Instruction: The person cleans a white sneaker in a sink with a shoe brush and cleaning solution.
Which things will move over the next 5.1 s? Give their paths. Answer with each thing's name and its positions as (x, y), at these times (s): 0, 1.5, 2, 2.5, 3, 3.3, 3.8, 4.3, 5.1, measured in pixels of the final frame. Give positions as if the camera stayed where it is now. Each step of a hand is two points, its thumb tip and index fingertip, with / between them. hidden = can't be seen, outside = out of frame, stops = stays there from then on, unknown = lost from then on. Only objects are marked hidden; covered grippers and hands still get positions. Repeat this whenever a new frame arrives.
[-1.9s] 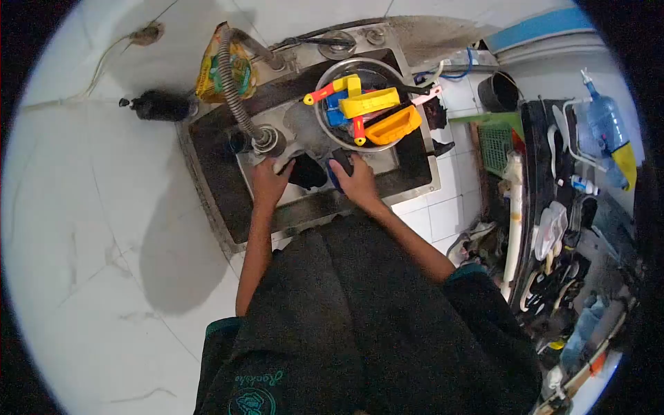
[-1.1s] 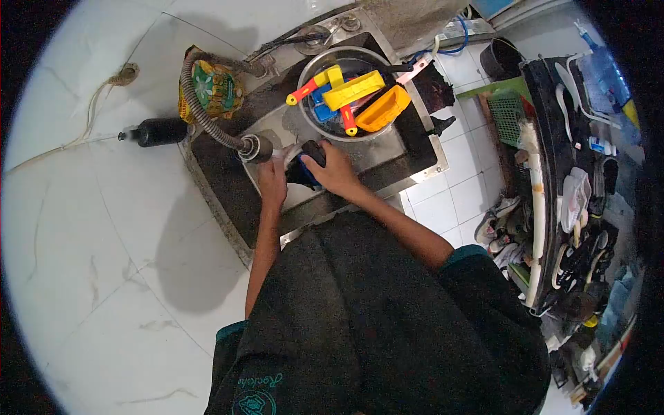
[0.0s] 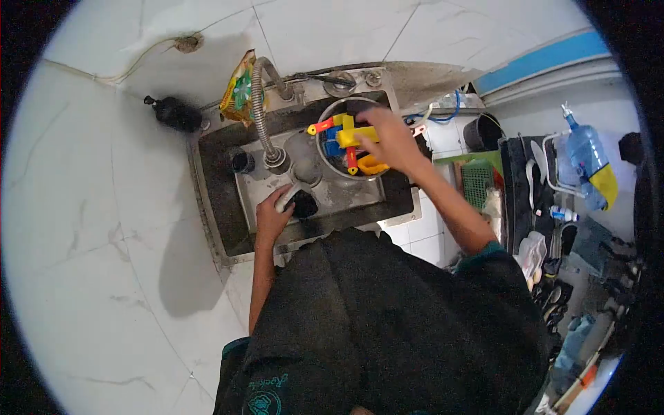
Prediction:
black sneaker with white sole: (298, 201) (309, 210) (304, 222) (298, 214) (299, 213) (294, 216) (300, 214) stops
yellow scrub brush with pale bristles: (358, 136) (360, 135) (305, 204) (309, 206) (300, 198) (302, 209) (303, 196) (300, 207) (307, 206)
left hand: (293, 205)/(288, 184) (304, 213)/(297, 193) (304, 223)/(292, 206) (306, 216)/(282, 200) (305, 216)/(281, 199) (299, 217)/(277, 197) (306, 228)/(280, 204) (308, 236)/(283, 208) (306, 234)/(285, 203)
right hand: (360, 139)/(363, 115) (367, 149)/(364, 126) (311, 205)/(312, 186) (313, 207)/(310, 187) (304, 203)/(301, 186) (306, 207)/(303, 190) (305, 197)/(306, 181) (306, 198)/(303, 186) (312, 205)/(312, 194)

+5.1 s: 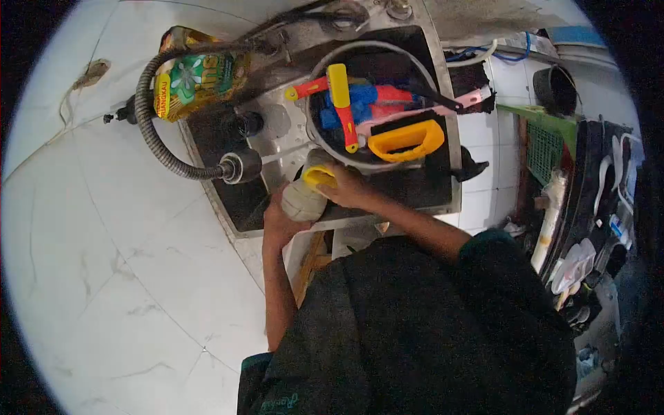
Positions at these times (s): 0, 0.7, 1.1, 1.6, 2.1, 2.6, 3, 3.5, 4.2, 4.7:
black sneaker with white sole: (306, 193) (308, 184) (309, 180) (264, 211) (230, 217) (246, 223) (273, 203) (269, 199) (281, 191) (278, 193)
yellow scrub brush with pale bristles: (320, 177) (322, 149) (312, 160) (298, 174) (229, 204) (256, 197) (299, 191) (288, 194) (303, 156) (302, 154)
left hand: (311, 220)/(287, 182) (303, 223)/(304, 177) (298, 216)/(306, 178) (277, 250)/(245, 225) (234, 238)/(205, 226) (257, 234)/(215, 207) (284, 210)/(248, 193) (287, 206)/(254, 191) (291, 206)/(261, 190) (292, 206)/(260, 187)
right hand: (318, 185)/(321, 168) (324, 167)/(322, 155) (333, 156)/(331, 144) (299, 162)/(294, 168) (224, 210)/(232, 199) (252, 204)/(257, 184) (289, 196)/(301, 170) (281, 188)/(289, 168) (285, 169)/(301, 157) (289, 160)/(304, 147)

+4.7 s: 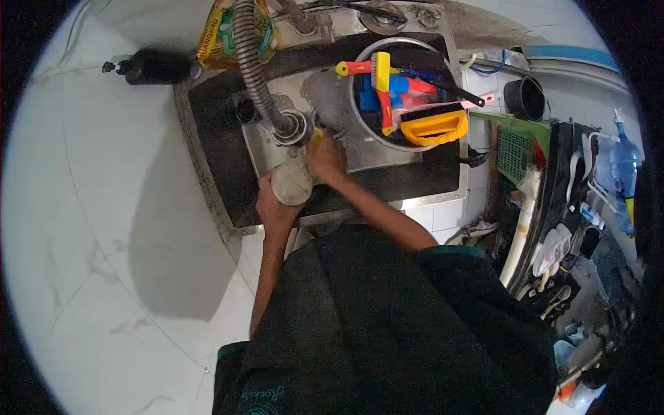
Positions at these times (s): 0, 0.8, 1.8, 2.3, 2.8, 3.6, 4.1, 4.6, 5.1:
black sneaker with white sole: (294, 178) (295, 173) (288, 182) (288, 177) (301, 175) (317, 187) (321, 187) (322, 189) (307, 187)
yellow scrub brush with pale bristles: (317, 140) (330, 147) hidden hidden hidden (337, 180) (332, 186) (330, 178) (313, 167)
left hand: (309, 193)/(274, 172) (304, 195)/(262, 171) (301, 172)/(251, 159) (293, 185)/(256, 173) (317, 189)/(274, 167) (334, 196)/(296, 169) (337, 193)/(306, 166) (339, 193)/(313, 170) (327, 193)/(296, 170)
right hand: (305, 145)/(319, 134) (325, 152)/(338, 132) unknown

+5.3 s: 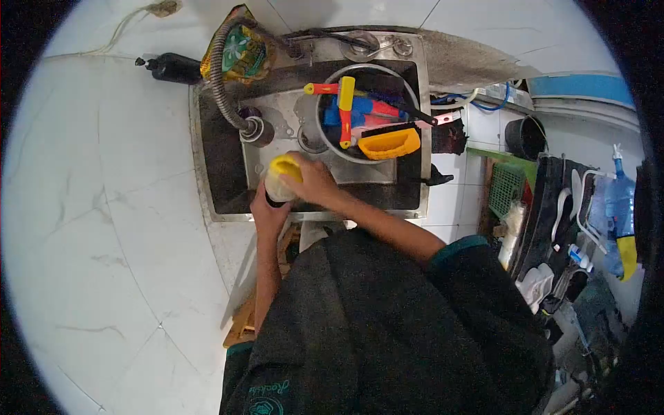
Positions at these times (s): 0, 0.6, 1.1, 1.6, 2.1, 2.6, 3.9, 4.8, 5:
black sneaker with white sole: (279, 186) (273, 183) (271, 179) (269, 176) (220, 178) (129, 183) (105, 208) (115, 200) (109, 230)
yellow scrub brush with pale bristles: (286, 170) (279, 173) (286, 161) (297, 168) (319, 165) (299, 168) (239, 188) (135, 224) (127, 245)
left hand: (290, 198)/(267, 172) (285, 196)/(258, 172) (280, 197)/(255, 174) (271, 195)/(249, 169) (221, 217)/(181, 194) (136, 256)/(110, 249) (133, 283)/(116, 296) (166, 239)/(107, 177) (160, 249)/(92, 188)
right hand: (283, 173)/(289, 156) (278, 180)/(279, 164) (284, 167)/(288, 155) (292, 167)/(302, 156) (312, 155)/(321, 151) (286, 164)/(301, 151) (224, 206)/(221, 112) (137, 257)/(105, 173) (133, 270)/(92, 208)

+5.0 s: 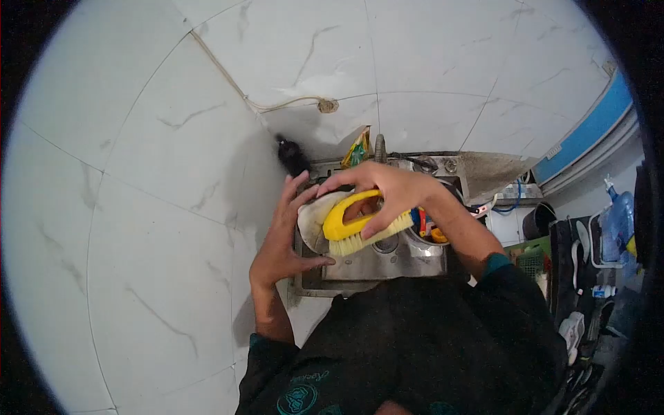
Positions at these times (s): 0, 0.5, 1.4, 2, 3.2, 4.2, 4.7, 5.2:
black sneaker with white sole: (317, 220) (323, 257) (354, 260) (352, 264) (350, 266) (349, 270) (351, 267) (346, 267)
yellow scrub brush with pale bristles: (363, 221) (344, 241) (372, 255) (364, 257) (363, 262) (356, 260) (360, 259) (356, 263)
left hand: (335, 257)/(313, 186) (351, 273)/(302, 225) (356, 272)/(350, 260) (354, 272)/(348, 263) (349, 274)/(344, 265) (349, 287)/(351, 272) (349, 286)/(352, 270) (344, 282)/(348, 267)
right hand: (363, 238)/(320, 196) (339, 248)/(327, 221) (366, 259)/(370, 253) (360, 255)/(368, 253) (360, 259)/(363, 254) (352, 260)/(352, 254) (357, 253)/(362, 249) (353, 258)/(358, 251)

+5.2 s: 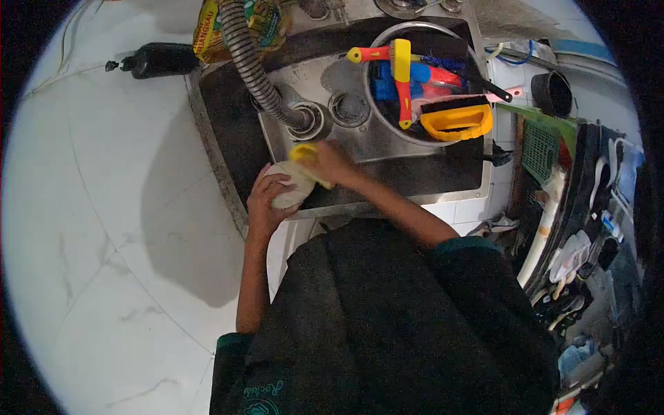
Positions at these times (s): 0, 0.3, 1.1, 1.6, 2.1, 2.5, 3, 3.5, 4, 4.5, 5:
black sneaker with white sole: (290, 184) (295, 178) (296, 181) (299, 178) (291, 185) (285, 183) (290, 181) (295, 154) (287, 169) (299, 168) (288, 161)
yellow scrub brush with pale bristles: (308, 163) (322, 155) (316, 154) (328, 154) (309, 161) (309, 163) (313, 142) (292, 170) (298, 158) (316, 138) (332, 147)
left hand: (295, 204)/(293, 185) (298, 206)/(296, 186) (301, 203)/(298, 184) (302, 203)/(300, 184) (295, 205)/(291, 186) (290, 204)/(284, 185) (294, 197)/(284, 179) (272, 163)/(265, 158) (263, 170)/(267, 168) (278, 173)/(270, 170) (261, 162)/(255, 156)
right hand: (302, 158)/(309, 142) (309, 156)/(317, 144) (307, 153)/(319, 137) (316, 164)/(323, 147) (302, 159)/(304, 141) (301, 161)/(299, 143) (309, 150)/(315, 136) (289, 176)/(293, 156) (289, 163)/(290, 149) (306, 135)/(315, 128) (322, 151)/(328, 136)

